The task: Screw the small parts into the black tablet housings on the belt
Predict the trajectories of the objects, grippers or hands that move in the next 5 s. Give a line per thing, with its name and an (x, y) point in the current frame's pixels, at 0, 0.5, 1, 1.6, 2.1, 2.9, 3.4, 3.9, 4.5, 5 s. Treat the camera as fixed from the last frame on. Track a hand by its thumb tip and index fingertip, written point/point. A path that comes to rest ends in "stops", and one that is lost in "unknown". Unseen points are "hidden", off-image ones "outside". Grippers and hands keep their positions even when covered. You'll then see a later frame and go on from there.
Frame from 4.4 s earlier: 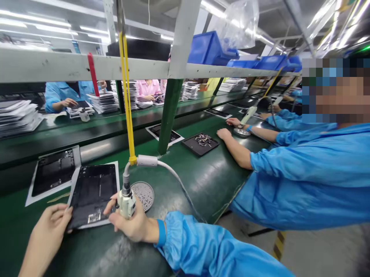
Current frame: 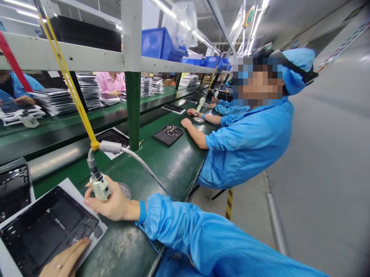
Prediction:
pale green electric screwdriver: (101, 187) (118, 171) (120, 173) (117, 177) (116, 178) (116, 179) (116, 179) (97, 197) (91, 204) (92, 204)
black tablet housing on white sheet: hidden (53, 230) (57, 233) (58, 236) (58, 235) (56, 235) (57, 234) (61, 232) stops
small black plastic part: (98, 232) (98, 232) (100, 239) (105, 242) (106, 241) (89, 237) (93, 238) (95, 234) (100, 238) (100, 238)
right hand: (77, 208)/(89, 191) (100, 185)/(105, 175) (102, 187)/(106, 177) (101, 192)/(107, 182) (101, 194)/(104, 180) (103, 194)/(105, 180) (101, 193)/(105, 181) (79, 215)/(84, 200) (69, 227)/(78, 210) (68, 228)/(81, 208)

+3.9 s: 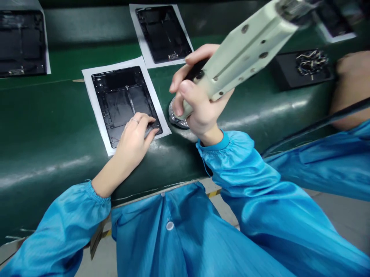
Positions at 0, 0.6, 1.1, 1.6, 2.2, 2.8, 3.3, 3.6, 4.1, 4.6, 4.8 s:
pale green electric screwdriver: (240, 57) (209, 73) (206, 75) (205, 77) (209, 91) (206, 99) (206, 99) (203, 100) (202, 99) (203, 85) (200, 85)
small black plastic part: (154, 125) (158, 131) stops
left hand: (153, 130)/(155, 123) (162, 146)/(163, 133) (162, 146)/(162, 132) (159, 143)/(162, 133) (160, 137)/(161, 135) (160, 137)/(161, 140) (159, 138)/(161, 134) (158, 136)/(160, 138) (158, 138)/(160, 131) stops
right hand: (185, 80)/(193, 62) (160, 93)/(168, 80) (159, 93)/(169, 82) (163, 99)/(169, 85) (178, 103)/(186, 83) (172, 112)/(184, 88) (170, 105)/(182, 86) (169, 108)/(182, 86) (167, 106)/(179, 86) (164, 96)/(173, 82) (170, 99)/(172, 83)

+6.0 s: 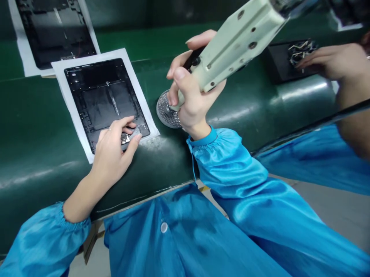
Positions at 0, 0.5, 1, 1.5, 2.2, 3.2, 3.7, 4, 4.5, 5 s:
pale green electric screwdriver: (237, 42) (231, 44) (241, 49) (184, 77) (165, 89) (252, 43) (248, 64) (236, 70) (219, 86) (216, 76)
black tablet housing on white sheet: (106, 104) (104, 105) (98, 108) (93, 113) (91, 115) (90, 119) (67, 98) (58, 22) (9, 2) (9, 2)
black tablet housing on white sheet: (57, 31) (57, 31) (57, 31) (57, 31) (57, 31) (57, 31) (57, 31) (57, 31) outside outside
left hand: (136, 136)/(134, 119) (137, 136)/(135, 120) (137, 136)/(135, 120) (136, 133)/(131, 113) (132, 125)/(129, 110) (94, 140)/(81, 148) (77, 130)/(65, 129) (64, 69)/(56, 57) (17, 88)/(24, 81) (8, 90)/(9, 82)
right hand: (198, 72)/(188, 48) (190, 75)/(186, 50) (196, 74)/(200, 41) (154, 101)/(148, 75) (138, 106)/(139, 83) (191, 71)/(198, 48) (190, 84)/(202, 59) (182, 90)/(195, 67) (176, 96)/(190, 71) (177, 92)/(190, 71)

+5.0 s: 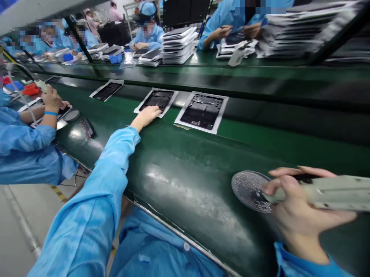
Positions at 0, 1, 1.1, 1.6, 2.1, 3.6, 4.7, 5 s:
pale green electric screwdriver: (335, 193) (348, 191) (350, 193) outside outside (368, 203) (356, 198) (358, 198)
black tablet housing on white sheet: (157, 102) (221, 156) (223, 156) (217, 154) (217, 155) (208, 156) (226, 160) (228, 160)
small black plastic part: hidden hidden hidden (205, 158) (211, 166) (219, 191) (220, 185) (220, 184)
left hand: (159, 116)/(161, 113) (205, 189)/(217, 194) (206, 188)/(218, 192) (207, 166)/(207, 160) (210, 169)/(216, 166) (216, 192)/(223, 191) (220, 187)/(223, 188) (220, 183)/(223, 186)
right hand: (276, 178)/(300, 172) (290, 176)/(296, 168) (291, 177)/(295, 168) (298, 179)/(310, 170) (316, 186)/(322, 173) (324, 181)/(325, 175) (306, 188)/(298, 168) (300, 186)/(296, 166)

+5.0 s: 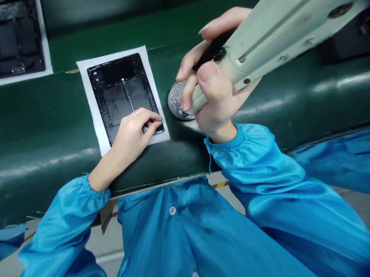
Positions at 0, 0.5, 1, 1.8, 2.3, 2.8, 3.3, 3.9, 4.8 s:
pale green electric screwdriver: (272, 38) (224, 60) (212, 69) (193, 77) (275, 20) (267, 17) (265, 18) (279, 15) (198, 71)
left hand: (156, 123)/(160, 123) (156, 128)/(157, 124) (158, 147)/(164, 131) (155, 141)/(162, 131) (151, 136)/(156, 131) (151, 135)/(156, 131) (151, 135)/(158, 130) (151, 135)/(157, 130) (150, 131)/(158, 126)
right hand: (211, 71)/(200, 42) (166, 97)/(169, 67) (157, 100)/(161, 76) (157, 105)/(153, 84) (218, 57)/(219, 24) (217, 54)/(215, 22) (215, 57)/(213, 28) (222, 52)/(226, 17) (151, 102)/(154, 77)

